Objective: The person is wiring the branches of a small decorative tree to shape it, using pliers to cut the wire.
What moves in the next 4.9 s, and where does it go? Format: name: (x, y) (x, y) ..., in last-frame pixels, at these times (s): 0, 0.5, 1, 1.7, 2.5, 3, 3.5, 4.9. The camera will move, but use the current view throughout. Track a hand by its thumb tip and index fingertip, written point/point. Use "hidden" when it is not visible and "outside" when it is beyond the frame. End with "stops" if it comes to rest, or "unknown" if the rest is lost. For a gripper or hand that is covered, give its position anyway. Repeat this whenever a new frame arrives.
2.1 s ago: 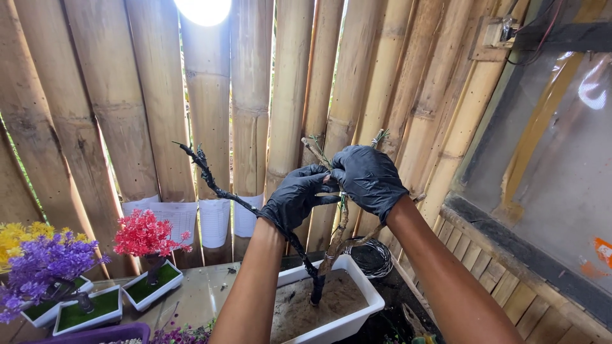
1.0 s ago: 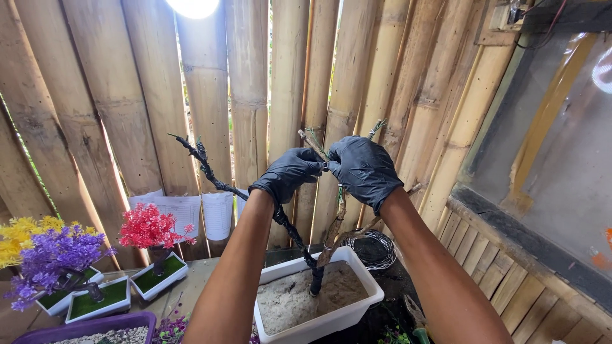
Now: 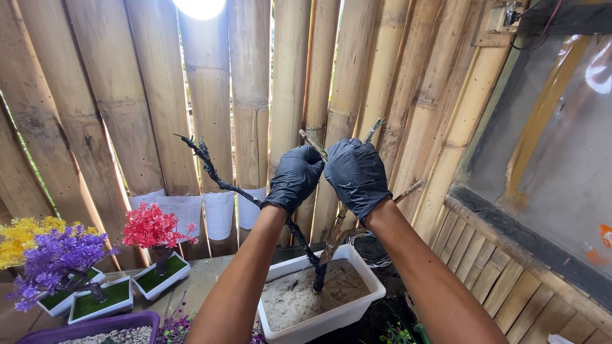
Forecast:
right hand: (327, 162)/(333, 161) (334, 165)/(337, 164) (333, 158)/(335, 155) (334, 168)/(333, 161) (329, 165)/(340, 157) (324, 165)/(334, 157) (334, 162)/(338, 149) unknown

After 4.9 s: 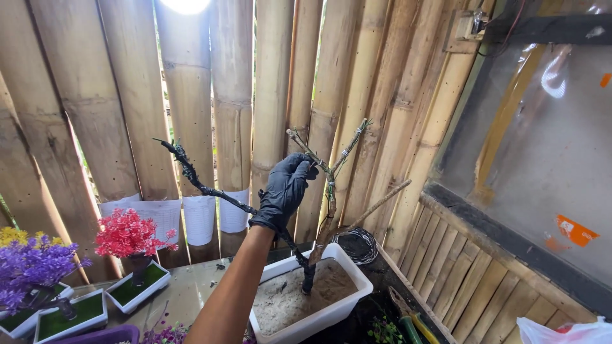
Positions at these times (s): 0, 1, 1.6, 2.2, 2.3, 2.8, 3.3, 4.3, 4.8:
yellow and black needle-nose pliers: hidden (412, 162) (347, 160) (344, 160) (345, 162) (344, 160) (349, 149) (349, 146) (346, 155)

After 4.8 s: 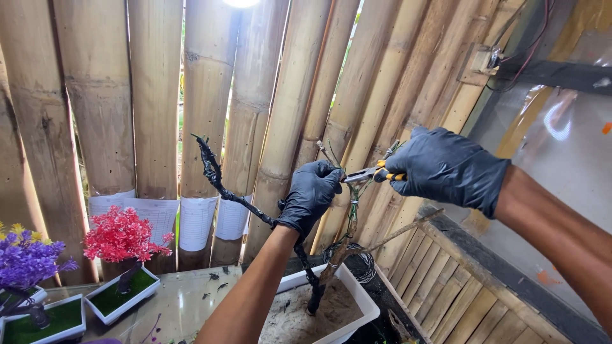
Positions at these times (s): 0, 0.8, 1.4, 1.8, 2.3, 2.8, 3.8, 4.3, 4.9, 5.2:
yellow and black needle-nose pliers: (379, 172) (374, 179) (373, 177) (372, 179) (363, 237) (347, 225) (346, 217) (342, 218) (336, 216) (333, 215)
left hand: (342, 172)/(342, 179) (340, 168)/(340, 177) (341, 169)/(340, 177) (340, 169)/(339, 178) (335, 168)/(337, 180) (336, 169)/(338, 179) (334, 168)/(333, 178) (330, 169)/(331, 181) stops
right hand: (391, 184)/(400, 183) (385, 201)/(400, 199) (382, 201)/(397, 198) (374, 205)/(393, 200) (386, 254)/(355, 252) (359, 232)/(344, 227) (348, 243)/(337, 224) (355, 225)/(334, 236) (332, 230)/(320, 238) (328, 229)/(315, 230)

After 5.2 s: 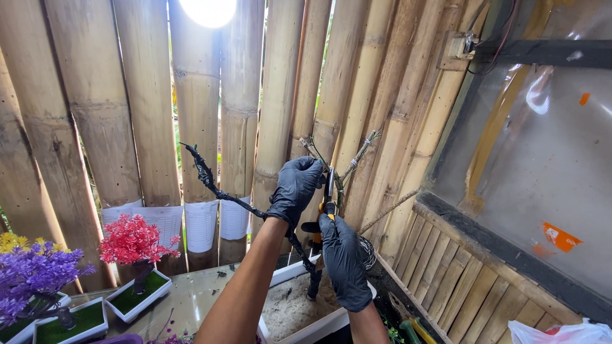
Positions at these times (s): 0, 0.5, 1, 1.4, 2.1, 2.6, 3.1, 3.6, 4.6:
left hand: (320, 162)/(325, 173) (320, 163)/(323, 173) (320, 164)/(322, 175) (314, 173)/(321, 176) (318, 177)/(320, 170) (316, 170)/(332, 157) (328, 163)/(320, 166) (325, 164)/(318, 166) (328, 162)/(316, 171)
right hand: (324, 218)/(314, 221) (325, 217)/(316, 216) (329, 216)/(317, 217) (329, 213)/(314, 223) (331, 213)/(318, 226) (332, 209)/(318, 226) (333, 212)/(316, 217) stops

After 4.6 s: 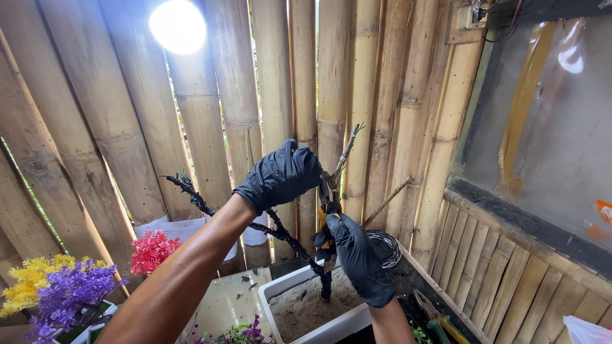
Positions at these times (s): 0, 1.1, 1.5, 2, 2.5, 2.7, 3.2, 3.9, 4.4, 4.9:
yellow and black needle-nose pliers: (331, 204) (334, 205) (333, 204) (336, 209) (408, 155) (375, 138) (354, 144) (349, 143) (350, 143) (395, 157)
left hand: (316, 164)/(305, 174) (311, 162)/(308, 173) (315, 165)/(311, 170) (314, 162)/(309, 165) (307, 148)/(300, 141) (307, 146)/(302, 148) (308, 144)/(309, 142) (306, 146)/(309, 141) (306, 145)/(310, 139) (304, 144)/(297, 135)
right hand: (331, 217)/(317, 230) (342, 215)/(328, 232) (339, 216)/(329, 234) (344, 225)/(327, 220) (416, 185)/(425, 184) (383, 153)/(394, 150) (361, 149)/(379, 145) (357, 145)/(375, 141) (357, 144)/(372, 140) (397, 178)/(405, 183)

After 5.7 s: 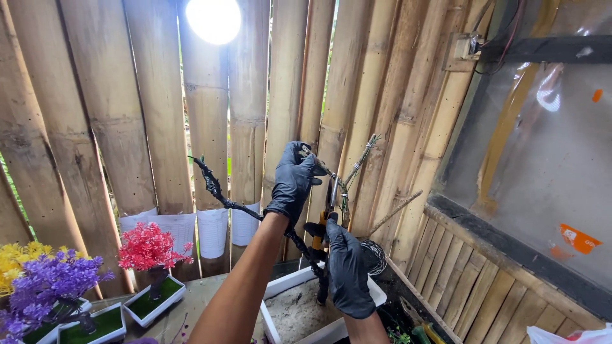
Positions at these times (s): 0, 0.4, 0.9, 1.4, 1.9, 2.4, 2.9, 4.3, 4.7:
yellow and black needle-nose pliers: (329, 214) (328, 208) (327, 207) (327, 206) (325, 205) (327, 202) (343, 237) (355, 178) (357, 178)
right hand: (334, 225)/(321, 228) (332, 220)/(325, 214) (331, 217)/(324, 212) (324, 207)/(314, 220) (325, 208)/(317, 217) (331, 204)/(311, 222) (348, 240)/(340, 260) (361, 200)/(379, 194) (359, 201)/(376, 191)

